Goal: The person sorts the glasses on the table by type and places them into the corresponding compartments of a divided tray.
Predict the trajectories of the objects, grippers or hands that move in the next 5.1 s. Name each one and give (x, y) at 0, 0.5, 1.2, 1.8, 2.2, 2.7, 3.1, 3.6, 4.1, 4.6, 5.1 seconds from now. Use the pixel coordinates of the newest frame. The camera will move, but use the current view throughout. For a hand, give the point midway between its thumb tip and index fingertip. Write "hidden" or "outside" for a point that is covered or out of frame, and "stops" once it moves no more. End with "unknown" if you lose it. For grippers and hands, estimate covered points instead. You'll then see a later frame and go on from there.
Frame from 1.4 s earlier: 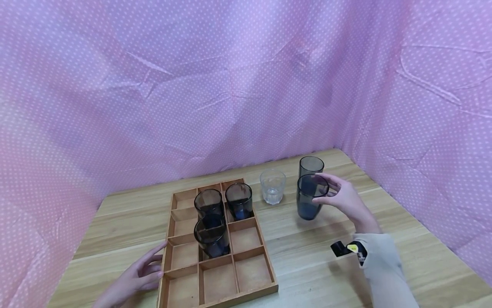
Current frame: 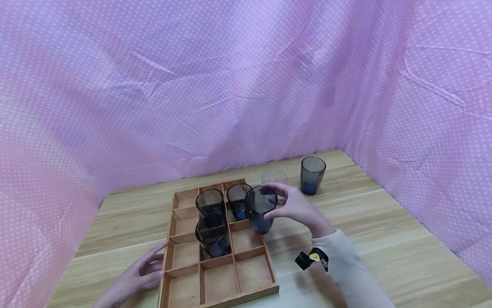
smoky dark glass with blue base: (261, 210) (249, 215) (246, 221) (247, 224) stops
right hand: (260, 201) (248, 208) (244, 215) (245, 216) (245, 220) (245, 223) (245, 223) (257, 212) (281, 187) (286, 179) (282, 181)

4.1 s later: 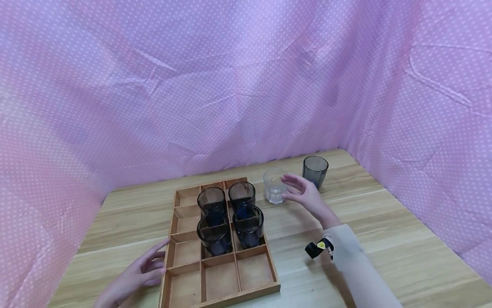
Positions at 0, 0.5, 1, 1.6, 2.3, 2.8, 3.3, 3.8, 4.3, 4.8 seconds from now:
clear faceted glass: (276, 187) (276, 187) (276, 187) (276, 187) (276, 191) (279, 196) (283, 203) (283, 218) (273, 237) (259, 248)
right hand: (282, 186) (287, 179) (283, 180) (279, 179) (279, 183) (282, 188) (287, 198) (289, 213) (277, 231) (262, 243)

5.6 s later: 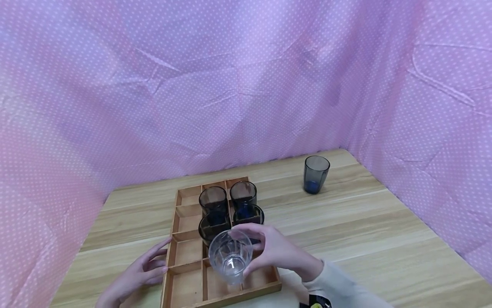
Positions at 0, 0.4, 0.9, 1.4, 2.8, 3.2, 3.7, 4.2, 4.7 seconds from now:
clear faceted glass: (231, 258) (223, 262) (219, 266) (218, 270) stops
right hand: (233, 253) (225, 260) (221, 264) (220, 269) (230, 268) (247, 248) (280, 190) (311, 166) (323, 163)

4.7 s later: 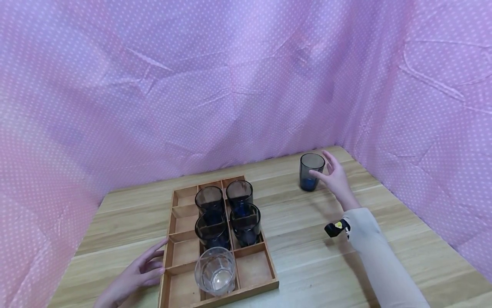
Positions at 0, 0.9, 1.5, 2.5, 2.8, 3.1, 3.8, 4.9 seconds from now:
smoky dark glass with blue base: (311, 172) (311, 172) (311, 174) (300, 197) (296, 207) (289, 218) (270, 235) (256, 250)
right hand: (318, 160) (316, 162) (316, 165) (305, 188) (301, 199) (294, 211) (273, 228) (258, 245)

